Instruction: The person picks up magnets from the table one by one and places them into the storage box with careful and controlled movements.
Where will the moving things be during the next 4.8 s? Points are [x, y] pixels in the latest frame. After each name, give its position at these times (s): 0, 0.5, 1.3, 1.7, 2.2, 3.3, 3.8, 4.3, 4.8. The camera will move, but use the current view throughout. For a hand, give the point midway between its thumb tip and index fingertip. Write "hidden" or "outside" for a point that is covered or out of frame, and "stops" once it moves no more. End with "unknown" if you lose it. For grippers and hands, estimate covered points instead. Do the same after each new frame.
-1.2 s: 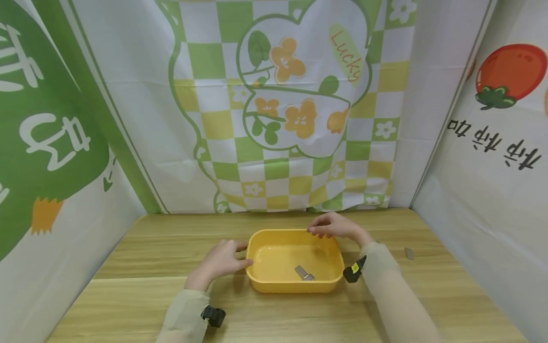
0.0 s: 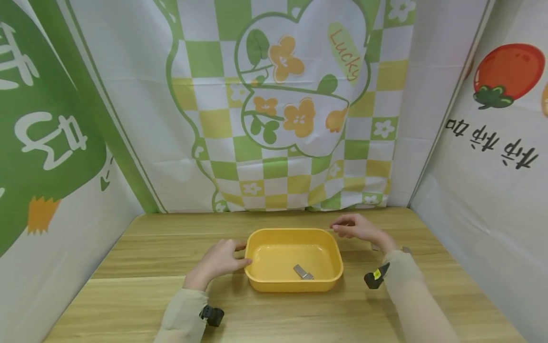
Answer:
right hand: [324, 225] [337, 228] [357, 231] [366, 233] [377, 236] [395, 242] [395, 245] stops

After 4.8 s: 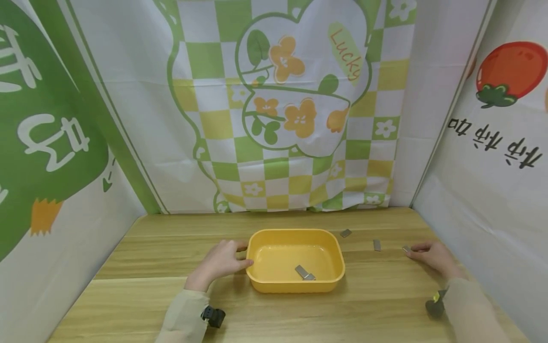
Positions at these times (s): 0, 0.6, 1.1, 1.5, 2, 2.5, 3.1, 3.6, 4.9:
small silver rectangular magnet: [407, 250] [407, 251] [406, 250] [408, 250] [408, 250] [408, 249] [408, 247] [408, 245] [397, 240]
right hand: [399, 249] [399, 249] [399, 249] [400, 249] [401, 249] [401, 250] [401, 248] [399, 246] [389, 241]

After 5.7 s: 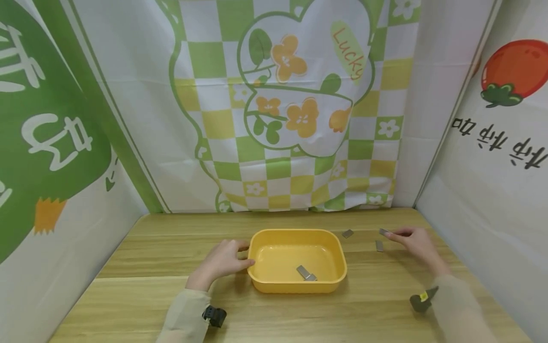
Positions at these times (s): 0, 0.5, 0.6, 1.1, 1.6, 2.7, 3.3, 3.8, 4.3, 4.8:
small silver rectangular magnet: [384, 232] [376, 230] [374, 229] [364, 229] [355, 227] [338, 226] [328, 225] [323, 225] [315, 226] [308, 228]
right hand: [378, 233] [369, 230] [368, 230] [359, 229] [350, 228] [333, 226] [324, 225] [318, 224] [310, 226] [303, 227]

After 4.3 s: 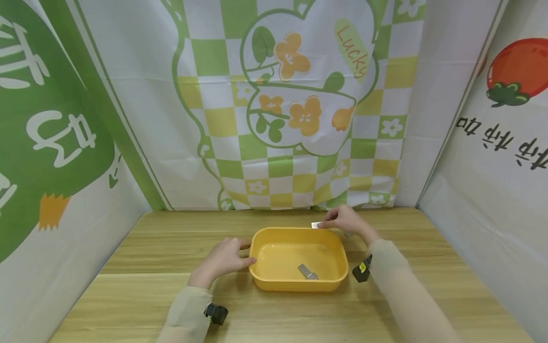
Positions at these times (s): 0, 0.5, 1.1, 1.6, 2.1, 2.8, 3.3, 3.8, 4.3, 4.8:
small silver rectangular magnet: [317, 225] [310, 227] [301, 231] [300, 242] [303, 246] [308, 267] stops
right hand: [312, 225] [305, 226] [297, 230] [297, 238] [298, 241] [301, 243] [305, 235] [309, 231] [318, 227] [327, 225]

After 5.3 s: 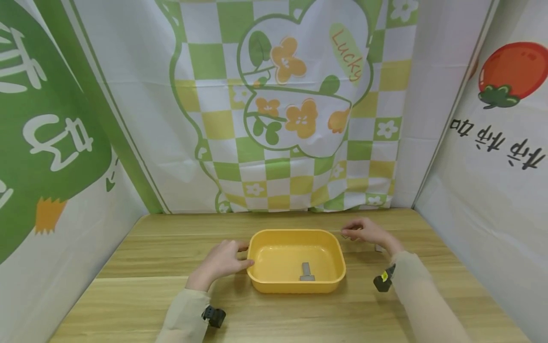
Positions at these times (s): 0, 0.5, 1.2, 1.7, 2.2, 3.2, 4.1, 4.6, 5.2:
right hand: [334, 228] [345, 229] [357, 232] [365, 235] [369, 240] [368, 243] stops

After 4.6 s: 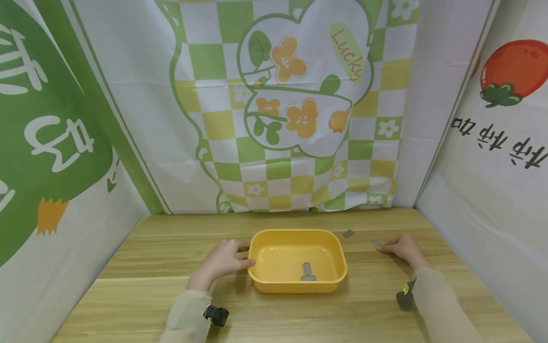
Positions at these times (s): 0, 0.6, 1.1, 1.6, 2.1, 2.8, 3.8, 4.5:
small silver rectangular magnet: [378, 244] [379, 243] [379, 243] [379, 243] [379, 243] [374, 238] [364, 233] [354, 228]
right hand: [371, 246] [372, 246] [373, 246] [374, 245] [373, 244] [369, 238] [358, 233] [349, 229]

